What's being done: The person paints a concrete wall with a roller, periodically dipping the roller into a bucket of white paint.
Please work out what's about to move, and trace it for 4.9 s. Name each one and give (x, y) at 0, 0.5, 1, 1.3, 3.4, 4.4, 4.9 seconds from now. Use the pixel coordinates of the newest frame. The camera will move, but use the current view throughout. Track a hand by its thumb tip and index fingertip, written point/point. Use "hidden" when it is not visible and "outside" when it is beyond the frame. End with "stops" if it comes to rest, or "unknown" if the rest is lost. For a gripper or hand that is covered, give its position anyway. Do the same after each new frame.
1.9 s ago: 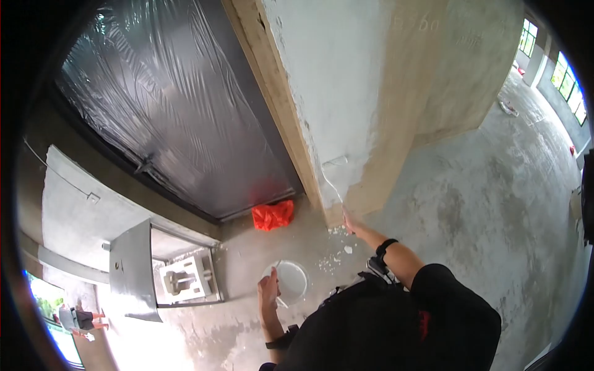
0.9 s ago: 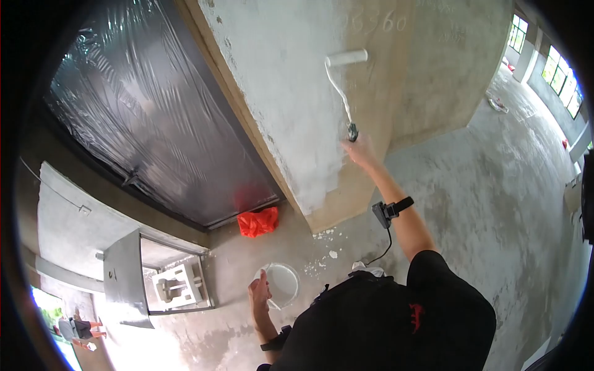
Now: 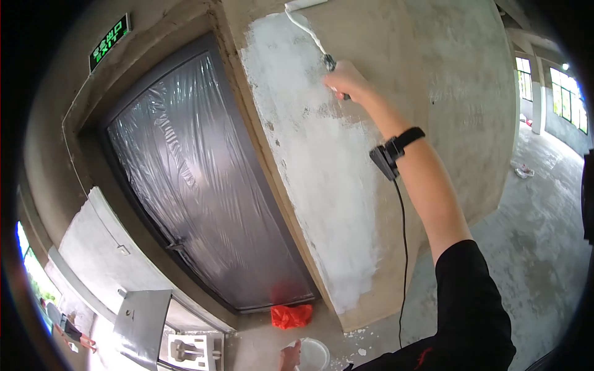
paint roller with black handle: (314, 37) (334, 97) (313, 112) (296, 68) (314, 112) (348, 185) (362, 250)
left hand: (297, 341)/(297, 352) (299, 341)/(294, 339) (301, 354)/(298, 341) (299, 358)/(299, 348) unknown
right hand: (329, 84)/(336, 86) (347, 147)/(352, 151) (331, 158)/(338, 159) (314, 111)/(326, 108) (324, 149)/(333, 152) (357, 222)/(366, 223) (371, 279)/(376, 284)

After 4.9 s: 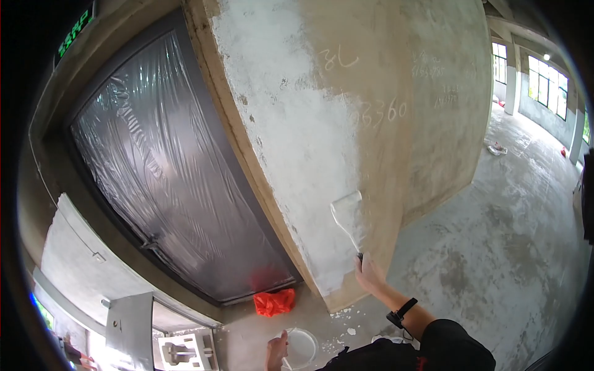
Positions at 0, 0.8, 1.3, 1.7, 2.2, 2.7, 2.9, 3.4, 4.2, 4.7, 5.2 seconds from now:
paint roller with black handle: (345, 230) (285, 44) (331, 176) (355, 256) (352, 250) (322, 130) (304, 74) (321, 148) (368, 274) (370, 302) (349, 320)
small white paint bucket: (298, 348) (302, 347) (300, 345) (308, 343) (319, 341) (323, 336) (323, 335) (321, 333) (326, 326) (323, 322) (326, 319)
left hand: (285, 332)/(287, 344) (289, 332)/(291, 344) (289, 332)/(289, 343) (299, 329)/(299, 340) (303, 328)/(302, 339) (308, 322)/(306, 334) (308, 320)/(307, 332) (309, 318)/(307, 330) (313, 313)/(312, 325) (311, 312)/(312, 322) (307, 312)/(315, 321)
right hand: (358, 260)/(363, 263) (298, 81)/(310, 84) (343, 210)/(351, 212) (365, 277)/(369, 279) (360, 273)/(362, 277) (335, 168)/(345, 176) (315, 116)/(325, 125) (338, 185)/(346, 189) (373, 287)/(376, 291) (392, 307)/(397, 307) (368, 314)/(370, 309)

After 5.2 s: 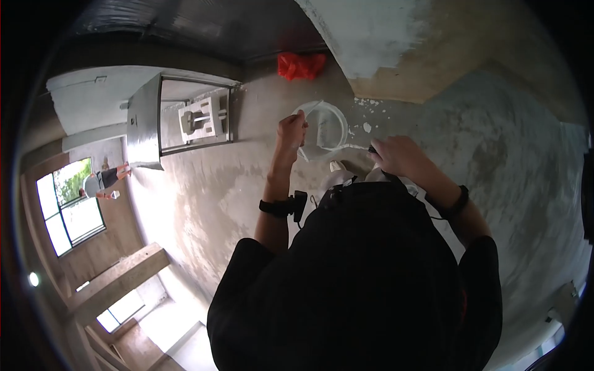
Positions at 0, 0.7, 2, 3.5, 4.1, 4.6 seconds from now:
paint roller with black handle: (346, 146) (338, 143) (335, 145) (342, 138) (381, 30) outside
small white paint bucket: (321, 129) (324, 133) (323, 132) (322, 127) (284, 122) (270, 132)
left hand: (300, 110)/(306, 125) (306, 115)/(311, 127) (305, 114)/(309, 130) (298, 105)/(302, 120) (272, 98)/(272, 113) (262, 108)/(264, 121)
right hand: (373, 153)/(381, 147) (360, 148)/(364, 142) (368, 151)/(379, 147) (381, 152)/(384, 145) (401, 91)/(414, 82) (393, 52)/(408, 51)

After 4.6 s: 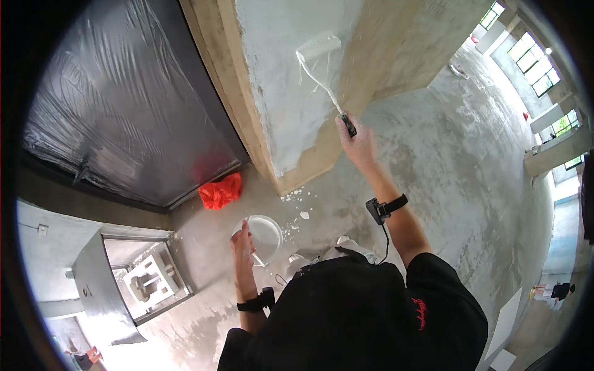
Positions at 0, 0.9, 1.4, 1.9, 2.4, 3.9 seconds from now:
paint roller with black handle: (326, 88) (320, 140) (309, 145) (324, 100) (349, 25) (352, 52)
small white paint bucket: (260, 239) (257, 243) (259, 251) (259, 250) (262, 251) (276, 242)
left hand: (243, 221)/(249, 234) (236, 230)/(244, 243) (239, 240)/(247, 252) (241, 238)/(249, 250) (242, 236)/(248, 249) (261, 224)/(263, 237)
right hand: (341, 120)/(345, 117) (334, 166)/(339, 171) (321, 169)/(325, 176) (335, 132)/(338, 139) (358, 63)/(358, 77) (367, 88)/(370, 99)

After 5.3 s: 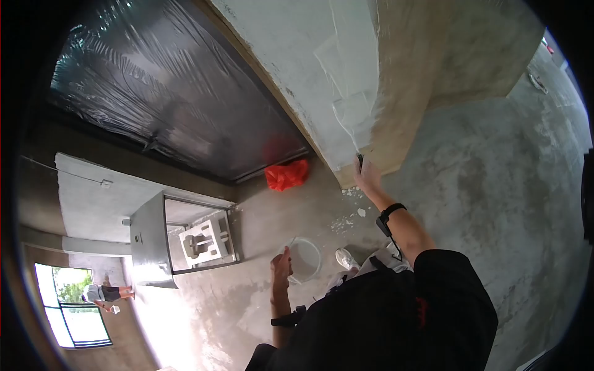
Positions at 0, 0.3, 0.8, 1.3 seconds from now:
paint roller with black handle: (349, 133) (344, 99) (330, 16) hidden
right hand: (355, 159)/(362, 163) (352, 131)/(361, 136) (345, 62)/(359, 75) outside

